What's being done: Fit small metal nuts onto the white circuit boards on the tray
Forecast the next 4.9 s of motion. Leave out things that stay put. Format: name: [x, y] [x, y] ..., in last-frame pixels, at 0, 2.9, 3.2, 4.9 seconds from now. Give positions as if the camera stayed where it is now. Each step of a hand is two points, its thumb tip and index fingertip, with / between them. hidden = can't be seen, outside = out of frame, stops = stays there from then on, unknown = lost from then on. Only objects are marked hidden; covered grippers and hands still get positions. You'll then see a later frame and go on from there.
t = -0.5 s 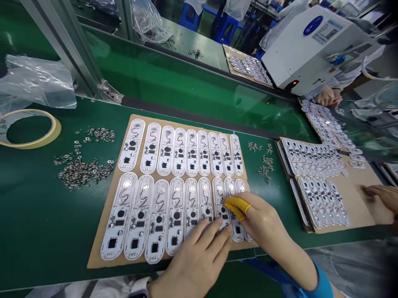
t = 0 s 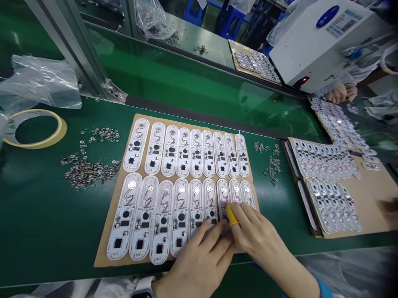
left hand: [232, 262]/[237, 241] outside outside [148, 277]/[158, 244]

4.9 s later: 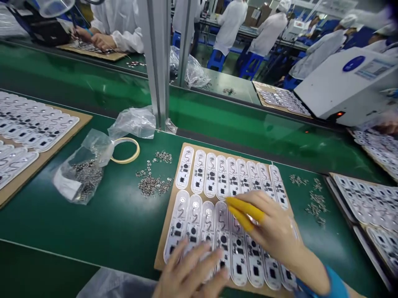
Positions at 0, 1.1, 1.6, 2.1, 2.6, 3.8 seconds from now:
small metal nut: hidden hidden hidden [335, 283] [305, 248] hidden
left hand: [209, 286]/[213, 257] [169, 253]/[176, 233] unknown
right hand: [234, 209]/[229, 201] [137, 171]/[138, 177] unknown

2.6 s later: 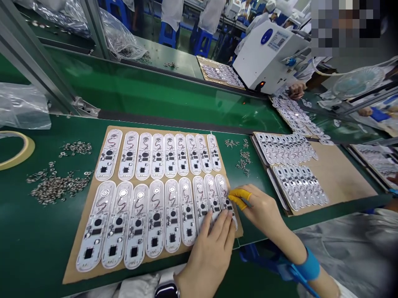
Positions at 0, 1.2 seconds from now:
right hand: [236, 195]/[230, 196] [244, 203]/[237, 191]

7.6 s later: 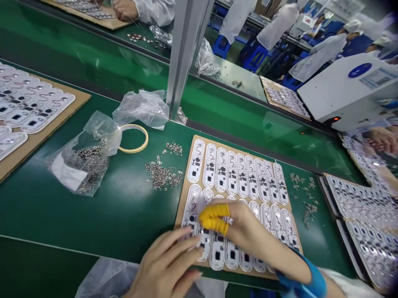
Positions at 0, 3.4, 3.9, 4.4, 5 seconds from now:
left hand: [195, 262]/[202, 247] outside [206, 263]/[215, 253] [204, 260]/[215, 253] [210, 263]/[220, 251]

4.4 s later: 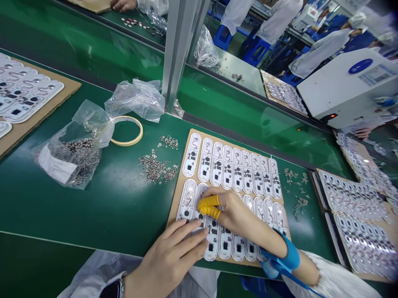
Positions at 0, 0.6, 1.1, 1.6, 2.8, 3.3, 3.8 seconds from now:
small metal nut: hidden hidden hidden [302, 209] [293, 283] [242, 283] [227, 240]
left hand: [198, 251]/[208, 244] [202, 253]/[213, 242] [196, 246]/[207, 220] unknown
right hand: [204, 205]/[197, 211] [221, 215]/[212, 206] [317, 226]/[311, 224] [303, 207]/[304, 209] outside outside/[249, 285] [228, 248]/[226, 244]

